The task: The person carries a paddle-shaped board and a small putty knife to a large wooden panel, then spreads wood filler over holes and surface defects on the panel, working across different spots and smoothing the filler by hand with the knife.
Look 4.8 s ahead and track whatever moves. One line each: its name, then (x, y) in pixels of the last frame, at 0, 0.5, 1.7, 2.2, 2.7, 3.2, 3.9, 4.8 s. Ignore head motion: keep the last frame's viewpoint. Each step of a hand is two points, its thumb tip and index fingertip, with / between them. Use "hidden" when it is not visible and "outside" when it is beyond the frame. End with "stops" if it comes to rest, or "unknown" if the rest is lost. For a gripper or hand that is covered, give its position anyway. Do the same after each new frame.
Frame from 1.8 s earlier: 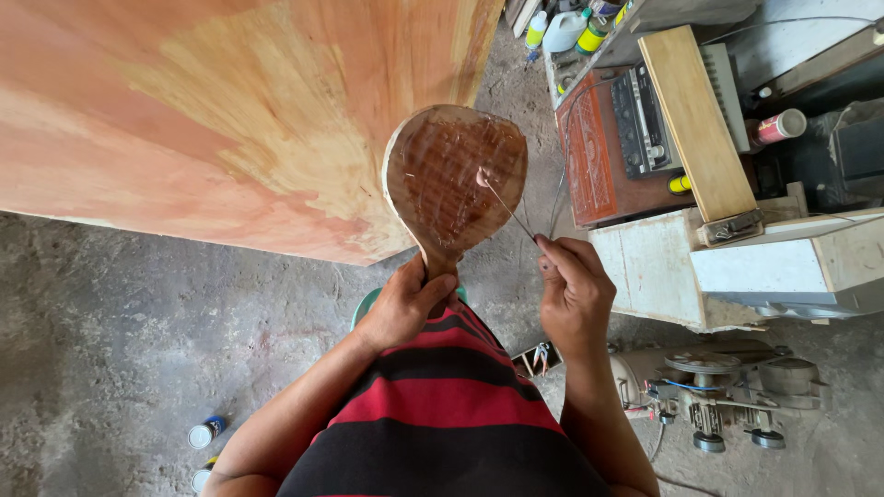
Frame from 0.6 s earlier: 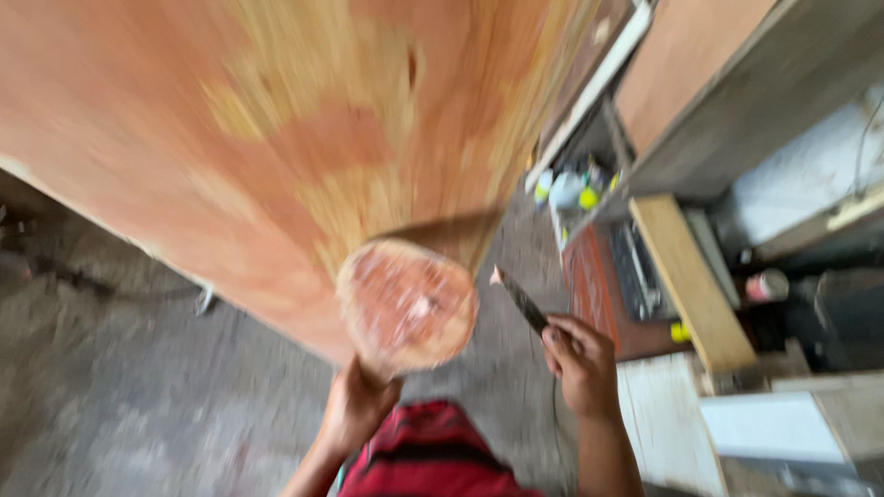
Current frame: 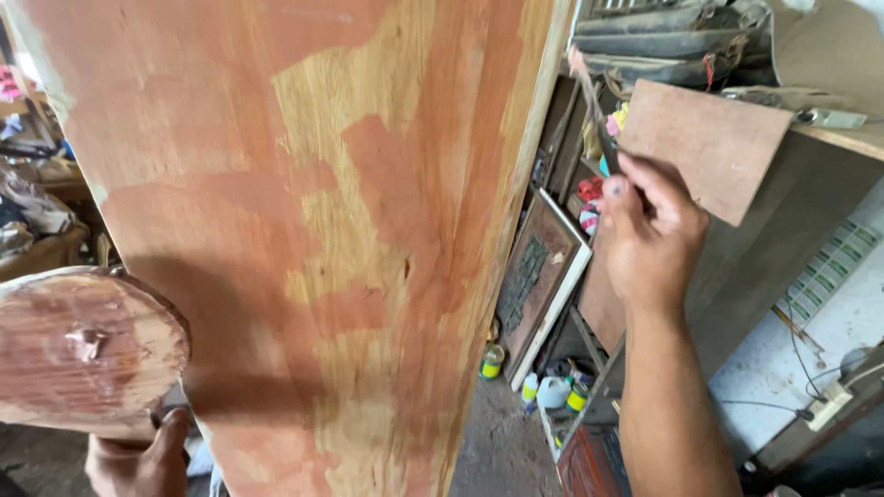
paddle-shaped wooden board: (80, 351) (103, 343) (121, 335) (127, 334) (128, 333) (134, 328) stops
small black-handled putty knife: (602, 131) (583, 43) (604, 93) (613, 42) (598, 51) (587, 126) (577, 116) (637, 97)
left hand: (180, 416)/(146, 397) (203, 387)/(170, 375) (209, 383)/(175, 381) (205, 383)/(179, 389) (206, 383)/(183, 388) (211, 381)/(187, 387) (213, 377)/(188, 380) (211, 381)/(188, 389)
right hand: (614, 182)/(616, 160) (590, 101)/(597, 62) (644, 124)/(627, 93) (638, 87)/(631, 50) (640, 84)/(618, 68) (632, 153)/(615, 133) (598, 162)/(583, 128) (656, 138)/(645, 98)

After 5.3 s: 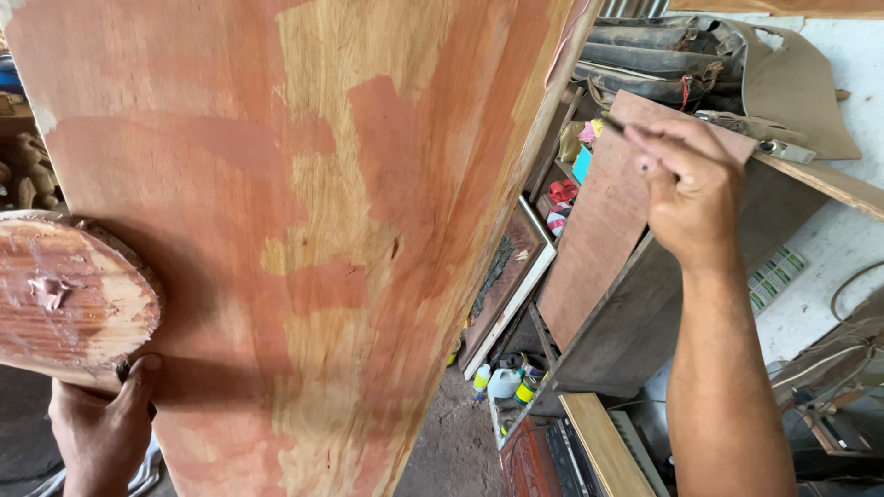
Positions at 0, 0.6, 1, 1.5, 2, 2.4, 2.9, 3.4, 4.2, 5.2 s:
small black-handled putty knife: (608, 120) (642, 41) (665, 2) (635, 25) (623, 50) (597, 101) (638, 32) (621, 70) (578, 136) (562, 169)
left hand: (152, 358)/(128, 363) (157, 353)/(128, 345) (157, 351)/(125, 342) (161, 349)/(132, 351) (158, 349)/(131, 349) (157, 351)/(131, 355) (154, 351)/(126, 352) (151, 354)/(122, 357) (155, 355)/(122, 359) (150, 362)/(119, 371)
right hand: (644, 152)/(635, 125) (669, 88)/(657, 55) (688, 52)/(683, 10) (671, 46)/(658, 7) (666, 66)/(647, 38) (641, 103)/(623, 83) (674, 69)/(659, 38) (657, 106)/(642, 84) (616, 163)/(601, 132) (586, 214)/(573, 179)

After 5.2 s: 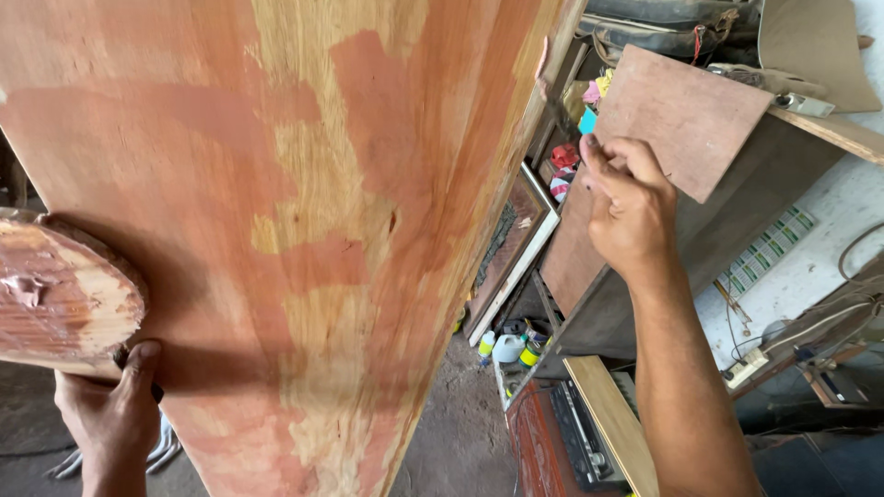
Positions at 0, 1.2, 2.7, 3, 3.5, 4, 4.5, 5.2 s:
paddle-shaped wooden board: (55, 290) (52, 290) (55, 304) (55, 304) (48, 292) (29, 290) outside outside
small black-handled putty knife: (568, 127) (596, 81) (581, 137) (564, 148) (571, 142) (580, 127) (492, 196) (462, 202)
left hand: (151, 343)/(121, 352) (149, 345)/(116, 350) (137, 355)/(100, 358) (139, 354)/(105, 357) (144, 346)/(109, 349) (140, 343)/(109, 349) (138, 341)/(107, 347) (140, 340)/(107, 342)
right hand: (593, 175)/(580, 137) (635, 130)/(619, 91) (626, 166)/(609, 133) (622, 176)/(588, 153) (622, 141)/(594, 128) (616, 149)/(594, 127) (488, 235)/(492, 243) (432, 224)/(436, 243)

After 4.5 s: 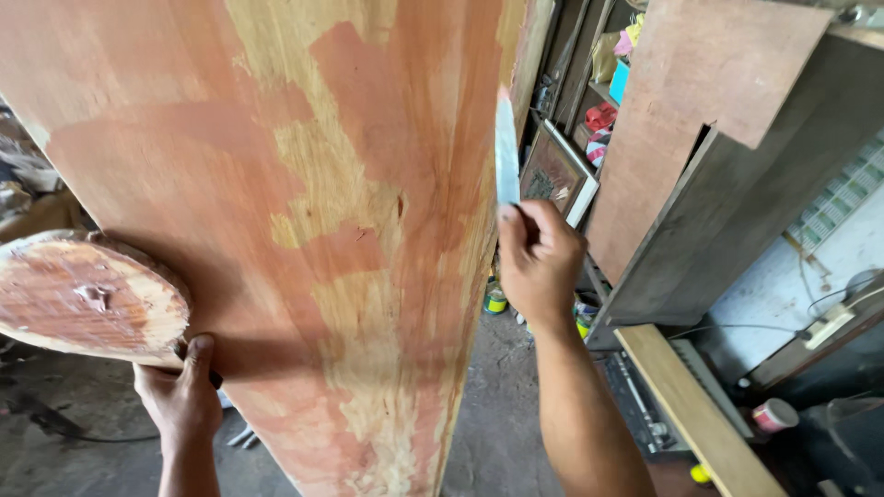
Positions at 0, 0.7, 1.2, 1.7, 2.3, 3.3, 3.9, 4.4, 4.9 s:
paddle-shaped wooden board: (86, 297) (87, 291) (92, 289) (94, 285) (106, 279) (122, 303) (117, 353) (269, 474) (346, 456)
small black-handled putty knife: (507, 168) (477, 178) (478, 182) (499, 102) (491, 224) (543, 253) (533, 302) (448, 487) (405, 460)
left hand: (205, 338)/(182, 344) (206, 336)/(180, 340) (212, 337)/(188, 343) (215, 329)/(192, 332) (218, 326)/(191, 328) (206, 341)/(181, 345) (190, 373)/(149, 364) outside outside
right hand: (507, 208)/(512, 217) (449, 203)/(455, 223) (456, 208)/(463, 227) (475, 136)/(482, 139) (479, 250)/(483, 256) (579, 254)/(556, 248) (564, 311)/(555, 305) (472, 494)/(460, 481) (439, 463)/(420, 450)

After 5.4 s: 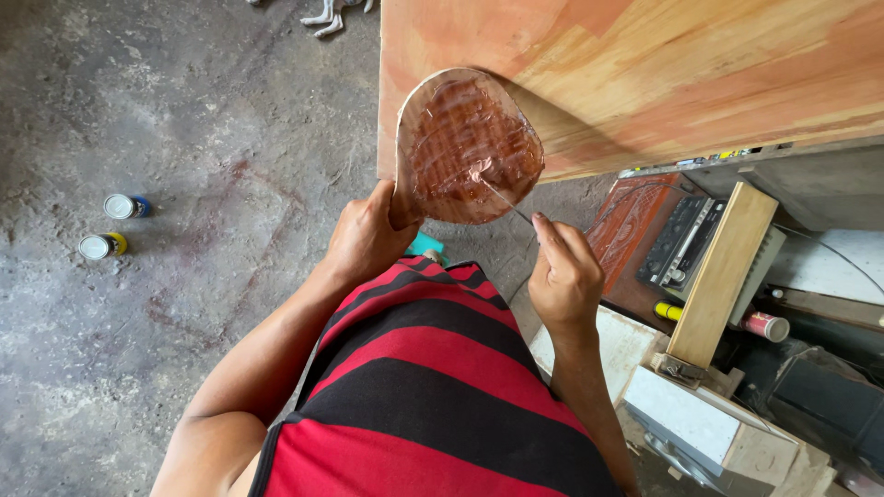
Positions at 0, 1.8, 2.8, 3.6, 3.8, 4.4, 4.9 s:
left hand: (416, 226)/(391, 208) outside outside outside outside outside outside

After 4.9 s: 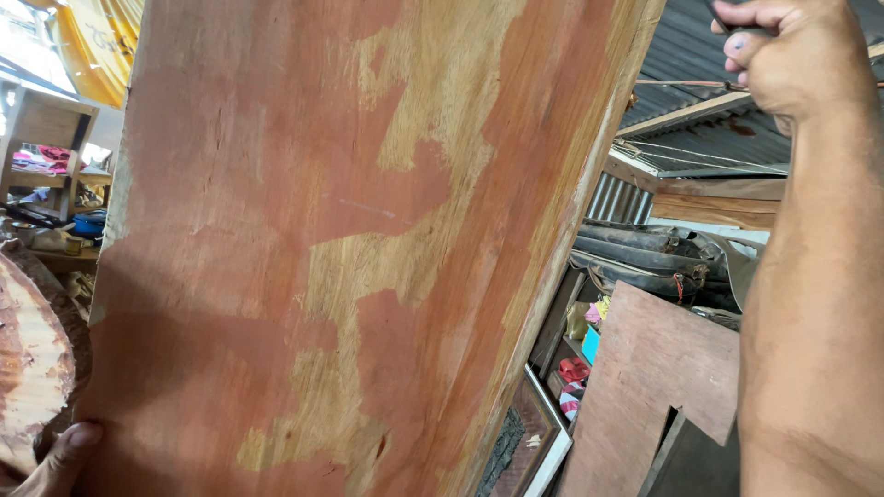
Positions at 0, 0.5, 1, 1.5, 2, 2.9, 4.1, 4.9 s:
paddle-shaped wooden board: (28, 359) (31, 352) (17, 348) (8, 346) (8, 343) (17, 355) (23, 360) (18, 369)
small black-handled putty knife: (724, 22) outside (714, 23) outside outside (738, 45) (694, 72) (659, 109)
left hand: (106, 425)/(63, 387) (108, 407)/(59, 368) (96, 420)/(41, 376) (95, 421)/(31, 374) (101, 421)/(29, 372) (95, 427)/(55, 387) (88, 432)/(61, 400) (81, 437)/(64, 410)
right hand: (725, 37)/(715, 14) (738, 6)/outside (740, 31)/(722, 8) outside (738, 1)/outside (747, 60)/(737, 24) (711, 116)/(702, 79) (675, 151)/(671, 124)

